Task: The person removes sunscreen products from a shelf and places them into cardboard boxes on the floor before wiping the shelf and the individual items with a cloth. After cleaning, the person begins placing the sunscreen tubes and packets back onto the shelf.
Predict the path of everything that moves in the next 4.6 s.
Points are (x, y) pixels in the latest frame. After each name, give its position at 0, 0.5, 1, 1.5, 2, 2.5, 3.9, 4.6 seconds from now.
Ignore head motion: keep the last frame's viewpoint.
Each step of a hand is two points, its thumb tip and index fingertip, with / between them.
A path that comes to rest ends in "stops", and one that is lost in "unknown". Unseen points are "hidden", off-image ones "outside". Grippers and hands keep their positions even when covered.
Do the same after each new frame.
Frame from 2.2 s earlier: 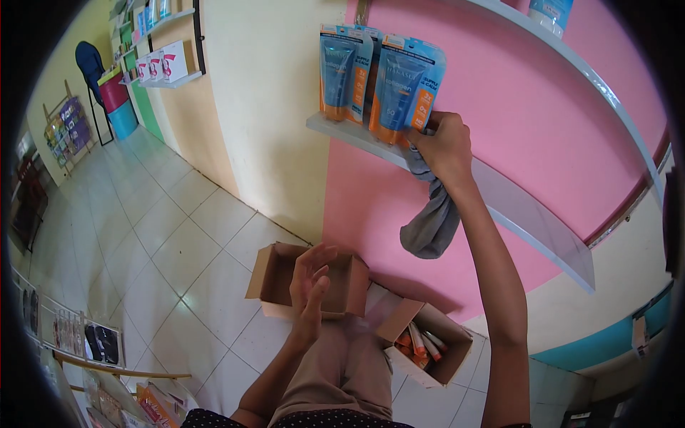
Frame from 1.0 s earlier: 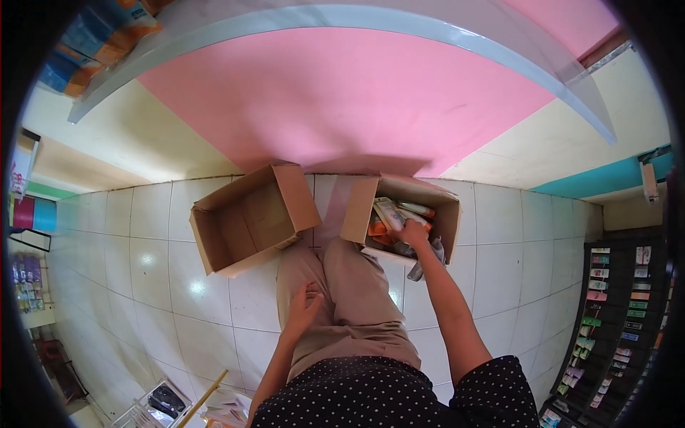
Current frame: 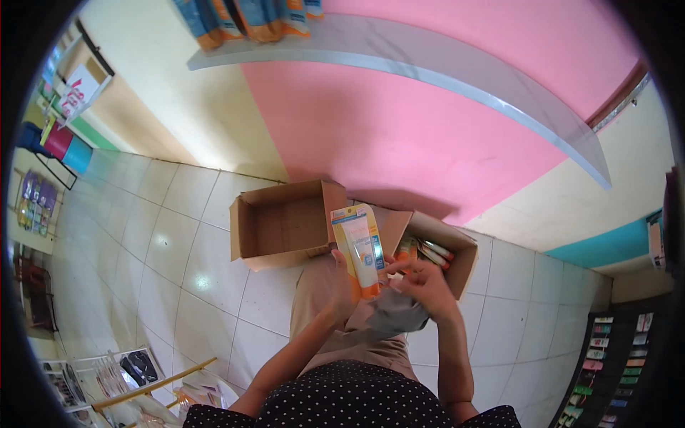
grey cloth: (394, 312) (377, 243) (389, 253) (383, 265) (337, 259) (328, 304) (336, 300) (347, 298)
white sunscreen tube in yellow pack: (360, 250) (331, 229) (353, 258) (353, 255) (399, 264) outside hidden hidden
left hand: (328, 251)/(378, 245) (324, 250)/(358, 235) (332, 257)/(365, 243) (328, 248)/(366, 241) (310, 265)/(342, 248) (317, 279)/(333, 283) (358, 317)/(353, 321) (347, 300)/(342, 281)
right hand: (388, 285)/(388, 279) (362, 292)/(354, 275) (398, 248)/(394, 226) (383, 274)/(402, 245) (375, 287)/(402, 247) outside (450, 246)/(458, 241) (441, 268)/(443, 263)

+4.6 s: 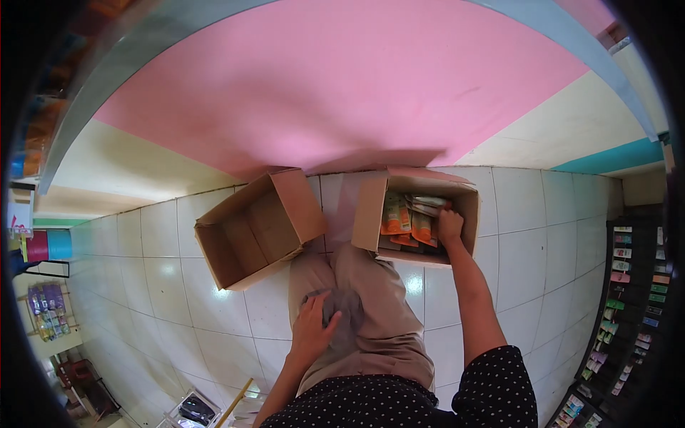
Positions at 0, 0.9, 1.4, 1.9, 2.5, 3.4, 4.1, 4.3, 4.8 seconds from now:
grey cloth: (338, 312) (341, 348) (350, 351) (326, 381) (354, 371) (301, 411) (335, 365) (333, 351) (309, 376)
white sunscreen tube in yellow pack: (426, 210) (287, 295) (271, 305) (280, 318) (296, 371) (324, 340) (277, 350) (272, 359) (332, 343)
left hand: (339, 315)/(327, 294) (260, 300)/(292, 273) (235, 323)/(282, 280) (272, 370)/(310, 298) (262, 411)/(311, 313) (277, 362)/(321, 305) (243, 344)/(286, 296) (303, 378)/(299, 308) (313, 340)/(327, 309)
right hand: (441, 223)/(441, 217) (330, 337)/(334, 321) (349, 328)/(347, 323) (333, 356)/(317, 339) (357, 351)/(372, 315) (318, 392)/(312, 371) (341, 359)/(338, 345) (336, 342)/(323, 328) (348, 328)/(333, 322)

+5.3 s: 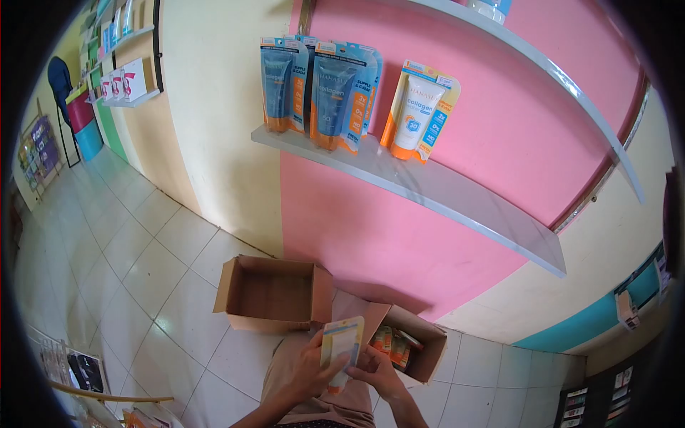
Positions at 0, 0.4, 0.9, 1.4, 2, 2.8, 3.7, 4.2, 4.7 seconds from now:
grey cloth: (341, 347) (324, 354) (309, 352) (309, 357) (335, 392) (333, 386) (336, 387) (352, 363) (360, 352)
white sunscreen tube in yellow pack: (340, 351) (465, 211) (431, 126) (405, 161) stops
white sunscreen tube in yellow pack: (410, 338) (410, 338) (410, 338) (410, 338) (410, 338) (408, 332) (289, 343) (335, 345) (345, 344)
left hand: (344, 354)/(344, 345) (302, 342)/(331, 331) (298, 335)/(320, 327) (307, 340)/(321, 330) (315, 392)/(320, 376) (321, 366)/(317, 345) (259, 329)/(301, 331) (316, 345)/(348, 341) (332, 349)/(355, 338)
right hand: (348, 370)/(347, 352) (440, 249)/(456, 218) (413, 161)/(424, 143) (429, 182)/(444, 158) (404, 354)/(406, 352) (415, 342)/(415, 339) (313, 404)/(313, 385) (341, 376)/(346, 359) (344, 368)/(350, 350)

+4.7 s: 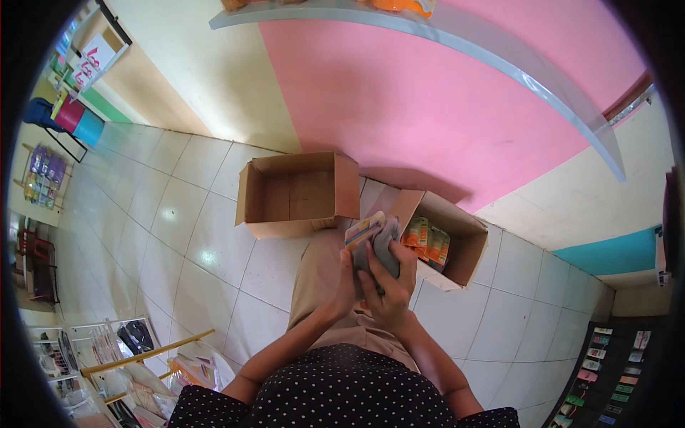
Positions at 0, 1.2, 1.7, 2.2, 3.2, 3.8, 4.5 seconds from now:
grey cloth: (382, 250) (381, 259) (377, 273) (375, 257) (373, 286) (400, 247) (397, 223)
white sunscreen tube in yellow pack: (362, 241) (349, 232) (351, 230) (364, 249) (373, 219) (373, 215) (379, 210)
left hand: (343, 249)/(376, 233) (333, 223)/(364, 216) (351, 223)/(348, 203) (367, 249)/(374, 225) (334, 216)/(340, 190) (362, 235)/(366, 209) (348, 231)/(367, 203)
right hand: (363, 273)/(368, 250) (365, 278)/(367, 258) (377, 258)/(379, 239) (362, 267)/(366, 238) (388, 259)/(383, 244) (381, 265)/(390, 232) (367, 246)/(376, 208)

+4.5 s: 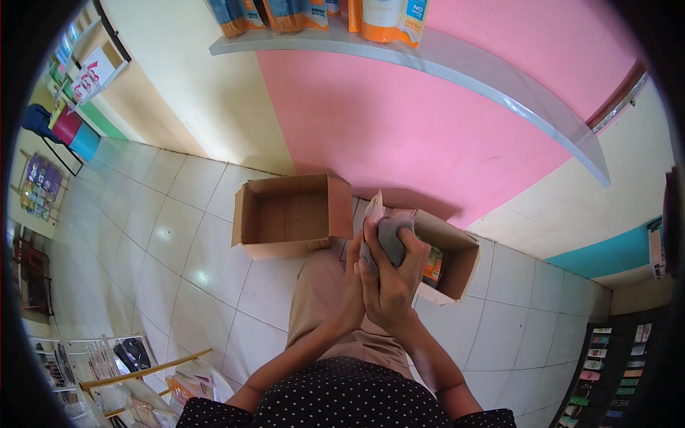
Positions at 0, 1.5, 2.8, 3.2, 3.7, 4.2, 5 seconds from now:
grey cloth: (389, 242) (329, 264) (341, 266) (344, 266) (345, 270) (346, 306) (354, 305)
white sunscreen tube in yellow pack: (371, 230) (373, 253) (495, 4) (494, 5) (493, 5) hidden hidden
green and orange sunscreen pack: hidden hidden hidden hidden hidden (432, 255) (413, 258)
left hand: (344, 251)/(361, 224) (369, 277)/(370, 265) (343, 260)/(350, 260) (345, 261)/(349, 261) (347, 261)/(351, 262) (356, 327)/(354, 317) (369, 270)/(369, 262)
right hand: (362, 264)/(369, 229) (384, 275)/(399, 248) (470, 37)/(482, 18) (470, 43)/(480, 21) (482, 59)/(497, 24) (439, 262)/(443, 256) (425, 272)/(425, 276)

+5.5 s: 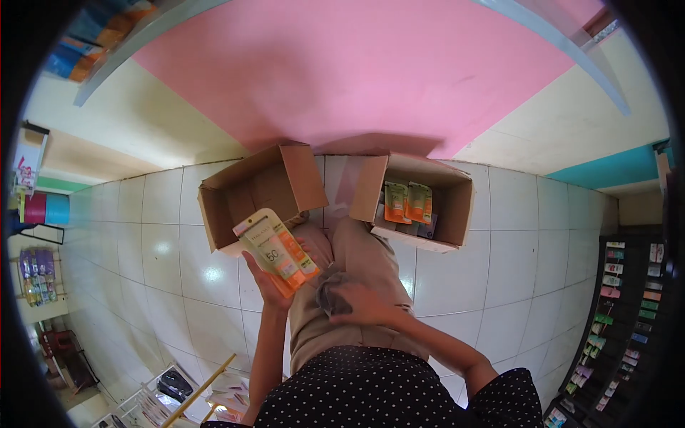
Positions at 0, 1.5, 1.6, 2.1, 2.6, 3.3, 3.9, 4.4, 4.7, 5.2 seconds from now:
grey cloth: (334, 294) (352, 279) (366, 272) (375, 277) (354, 287) (350, 290) (353, 281) (355, 302) (368, 290) (377, 318)
green and orange sunscreen pack: (277, 251) (350, 300) (353, 294) (357, 288) (335, 277) (314, 272) (322, 267) (307, 256) (347, 266) (357, 273)
left hand: (241, 255)/(286, 233) (326, 314)/(365, 289) (323, 310)/(366, 288) (334, 297)/(374, 284) (301, 307)/(357, 255) (270, 312)/(345, 242) (288, 306)/(331, 247) (265, 301)/(325, 215) (336, 316)/(337, 233) (368, 315)/(343, 236)
right hand: (335, 308)/(337, 293) (354, 286)/(346, 265) (364, 268)/(359, 246) (364, 268)/(363, 248) (349, 298)/(348, 277) (345, 298)/(344, 273) (347, 261)/(341, 233) (360, 275)/(350, 269) (373, 247)/(356, 257) (381, 293)/(369, 271)

